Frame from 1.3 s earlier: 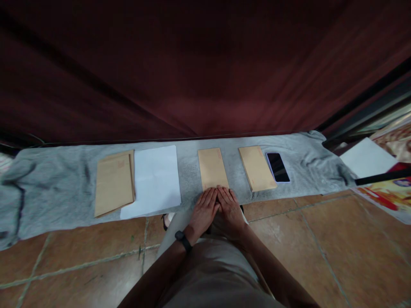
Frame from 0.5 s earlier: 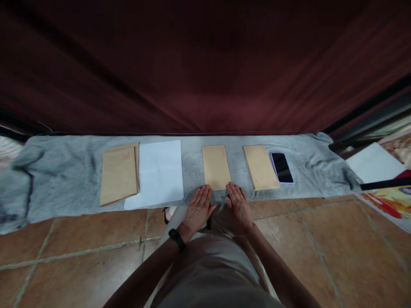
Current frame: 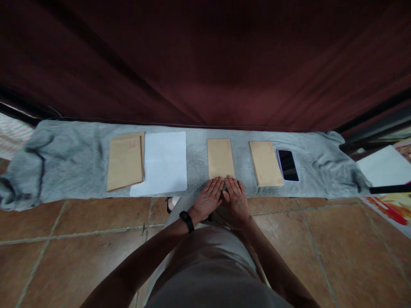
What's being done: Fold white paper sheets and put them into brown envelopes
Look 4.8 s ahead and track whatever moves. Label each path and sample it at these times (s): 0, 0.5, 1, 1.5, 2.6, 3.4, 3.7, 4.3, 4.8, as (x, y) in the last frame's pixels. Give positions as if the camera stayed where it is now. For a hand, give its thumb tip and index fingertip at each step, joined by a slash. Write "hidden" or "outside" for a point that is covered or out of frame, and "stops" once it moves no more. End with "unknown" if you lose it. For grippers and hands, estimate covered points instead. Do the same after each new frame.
left hand: (221, 199)/(224, 183) (221, 200)/(222, 184) (220, 197)/(220, 183) (222, 185)/(224, 175) (213, 175)/(210, 179) (208, 179)/(205, 176) unknown
right hand: (225, 193)/(225, 180) (231, 193)/(232, 180) (234, 189)/(234, 179) (233, 176)/(233, 177) (227, 175)/(225, 181) (217, 193)/(214, 181) (222, 192)/(221, 180) (223, 194)/(220, 181) (227, 193)/(227, 180)

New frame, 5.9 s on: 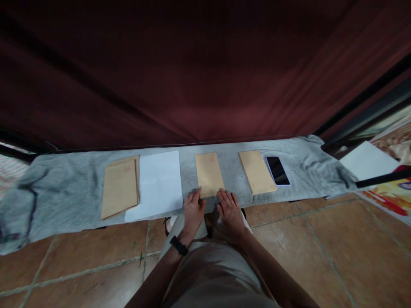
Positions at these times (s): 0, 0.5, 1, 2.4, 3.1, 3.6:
brown envelope: (209, 175) (210, 173) (219, 169) (244, 167) (258, 170) (257, 171)
left hand: (202, 200)/(203, 190) (207, 193)/(206, 188) (216, 193)/(212, 187) (241, 191)/(238, 187) (258, 189)/(253, 186) (255, 187)/(250, 183)
right hand: (219, 206)/(217, 193) (220, 204)/(218, 191) (226, 191)/(223, 194) (260, 183)/(255, 191) (279, 186)/(275, 192) (278, 189)/(273, 188)

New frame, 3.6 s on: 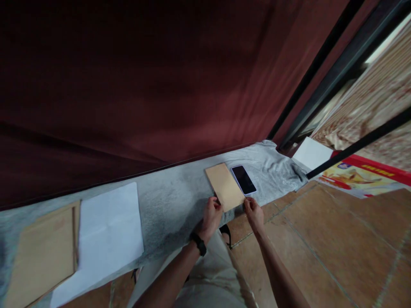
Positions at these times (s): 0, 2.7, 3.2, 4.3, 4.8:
right hand: (246, 201)/(243, 200) (241, 201)/(240, 198) (244, 204)/(245, 198) (235, 215)/(231, 215) (195, 226)/(190, 226)

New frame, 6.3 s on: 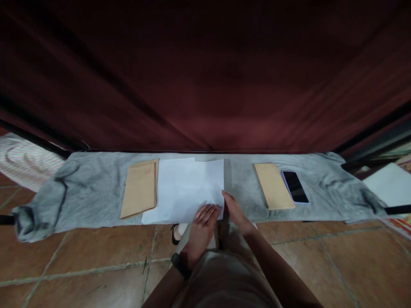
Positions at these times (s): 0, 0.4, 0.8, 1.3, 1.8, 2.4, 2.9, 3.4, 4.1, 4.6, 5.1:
white paper sheet: (205, 187) (230, 189) (228, 187) stops
left hand: (213, 220)/(221, 211) (218, 211)/(221, 203) (216, 210)/(220, 201) (226, 192)/(226, 180) (224, 194)/(219, 182) (230, 209)/(230, 196) (224, 180)/(224, 171) (224, 180)/(220, 170) (223, 180)/(220, 170) (226, 216)/(226, 202) (223, 214)/(222, 201)
right hand: (222, 193)/(217, 195) (247, 191)/(244, 192) (245, 189)/(243, 187) (231, 190)/(230, 181) (236, 191)/(238, 181) (236, 192)/(239, 181) (227, 177)/(226, 169) (233, 172)/(234, 164) (234, 200)/(235, 189) (234, 201)/(235, 189) (239, 201)/(239, 189)

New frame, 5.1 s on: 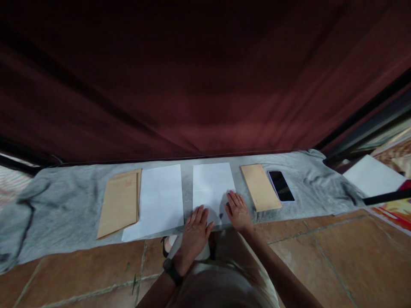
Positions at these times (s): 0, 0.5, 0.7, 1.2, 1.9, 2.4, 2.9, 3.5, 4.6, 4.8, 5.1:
white paper sheet: (215, 192) (215, 193) (214, 193) (214, 192) (214, 192) (214, 192) (214, 192) (216, 193) (217, 208) stops
left hand: (211, 222)/(209, 209) (208, 193)/(202, 182) (211, 187)/(207, 176) (206, 184)/(202, 176) (197, 216)/(195, 205) (207, 228)/(210, 214) (207, 224)/(209, 213) (211, 224)/(212, 209) (186, 232)/(206, 224) (186, 228)/(209, 220) (197, 228)/(211, 220)
right hand: (226, 206)/(226, 194) (222, 198)/(221, 187) (222, 198)/(222, 187) (222, 198)/(222, 187) (225, 205)/(224, 194) (227, 225)/(224, 211) (235, 224)/(231, 210) (241, 219)/(231, 211) (237, 225)/(227, 218) stops

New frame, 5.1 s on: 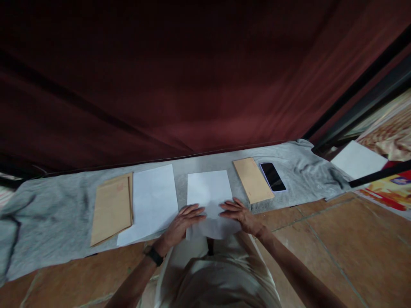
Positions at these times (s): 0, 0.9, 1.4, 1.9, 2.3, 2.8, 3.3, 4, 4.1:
white paper sheet: (211, 203) (209, 196) (207, 184) (207, 181) stops
left hand: (193, 225)/(206, 217) (189, 217)/(202, 210) (192, 193)/(192, 194) (192, 186)/(190, 191) (190, 184)/(188, 187) (190, 180)/(186, 182) stops
right hand: (230, 220)/(220, 215) (229, 210)/(222, 205) (227, 188)/(227, 190) (226, 182)/(227, 185) (225, 180)/(227, 183) (225, 176)/(227, 179) (223, 175)/(227, 175) (214, 183)/(214, 174) (211, 185)/(211, 175)

